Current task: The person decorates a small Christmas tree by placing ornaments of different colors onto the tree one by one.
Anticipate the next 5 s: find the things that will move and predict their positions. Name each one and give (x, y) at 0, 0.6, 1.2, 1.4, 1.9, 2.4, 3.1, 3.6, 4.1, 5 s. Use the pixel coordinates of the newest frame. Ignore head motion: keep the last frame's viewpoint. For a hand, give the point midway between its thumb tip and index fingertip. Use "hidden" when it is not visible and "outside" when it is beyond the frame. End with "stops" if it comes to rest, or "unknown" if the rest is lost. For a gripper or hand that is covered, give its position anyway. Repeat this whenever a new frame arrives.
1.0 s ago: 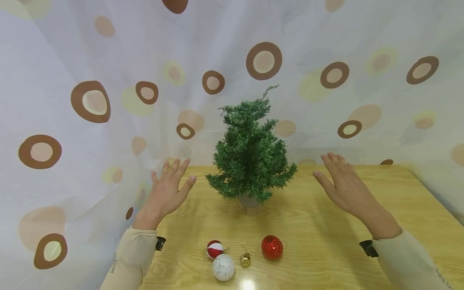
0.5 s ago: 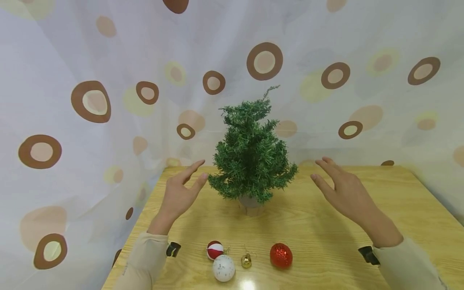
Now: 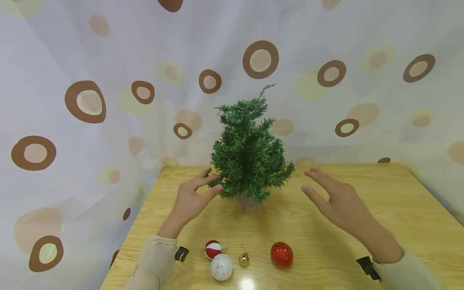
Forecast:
shiny red ball ornament: (282, 255) (282, 255) (282, 255) (282, 255) (277, 252) (272, 248) (272, 247) (273, 235) (271, 223) (266, 205)
right hand: (306, 179) (290, 200) (277, 229) (276, 237) (277, 247) (274, 247) (273, 246) (276, 234) (275, 224) (271, 208)

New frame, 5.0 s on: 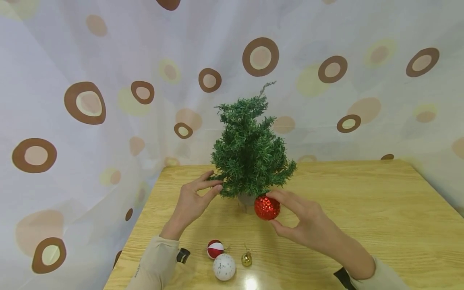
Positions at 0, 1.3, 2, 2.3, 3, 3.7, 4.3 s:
shiny red ball ornament: (267, 207) (267, 208) (266, 208) (263, 209) (264, 211) (256, 208) (261, 211)
left hand: (228, 184) (246, 191) (265, 204) (265, 202) (262, 198) (260, 189) (266, 188)
right hand: (273, 207) (273, 207) (271, 207) (269, 209) (270, 210) (269, 210) (263, 192)

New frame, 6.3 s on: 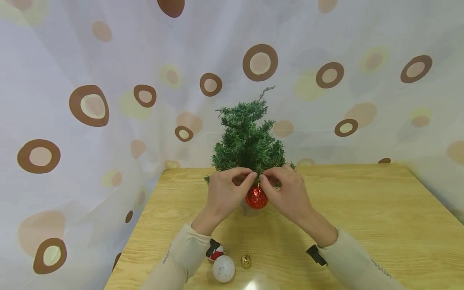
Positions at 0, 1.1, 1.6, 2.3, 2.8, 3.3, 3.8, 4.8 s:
left hand: (258, 173) (241, 163) (241, 163) (239, 164) stops
right hand: (266, 177) (269, 184) (268, 204) (253, 239) (250, 250) (249, 257) (247, 260) (250, 259)

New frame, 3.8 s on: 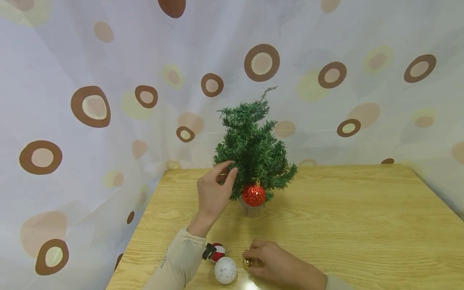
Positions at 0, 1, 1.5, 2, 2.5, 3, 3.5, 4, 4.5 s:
small gold ball ornament: (248, 263) (249, 262) (250, 262) (249, 257) (257, 243) (258, 231) (259, 225) (262, 220) (277, 211)
small green Christmas tree: (251, 158) (251, 158) (250, 158) (247, 158) (248, 159) (245, 160) (241, 160) stops
left hand: (241, 165) (238, 164) (232, 162) (227, 160) (227, 160) (222, 158) (217, 154) stops
right hand: (249, 261) (252, 261) (253, 261) (252, 256) (258, 243) (259, 229) (261, 224) (263, 220) (274, 211)

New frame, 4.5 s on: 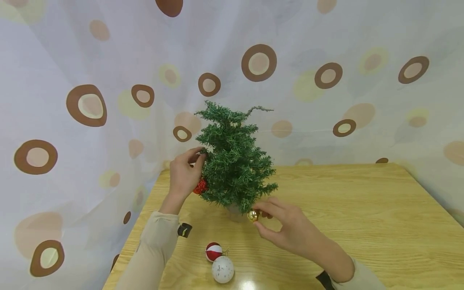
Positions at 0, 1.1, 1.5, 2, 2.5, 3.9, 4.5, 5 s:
small gold ball ornament: (254, 216) (255, 203) (255, 202) (254, 206) (250, 200) (257, 169) (250, 160) (248, 161)
left hand: (212, 151) (254, 190) (254, 193) (252, 180) (255, 182) (258, 155) (251, 147) (247, 145)
right hand: (258, 214) (260, 202) (261, 201) (260, 205) (260, 204) (264, 154) (259, 146) (255, 145)

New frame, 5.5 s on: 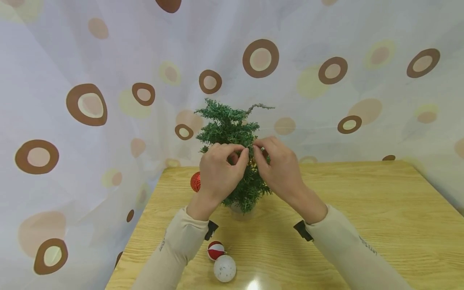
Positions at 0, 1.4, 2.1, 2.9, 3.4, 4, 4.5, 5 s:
left hand: (251, 150) (241, 159) (233, 160) stops
right hand: (258, 148) (268, 165) (263, 200) (238, 246) (232, 258) (228, 262) stops

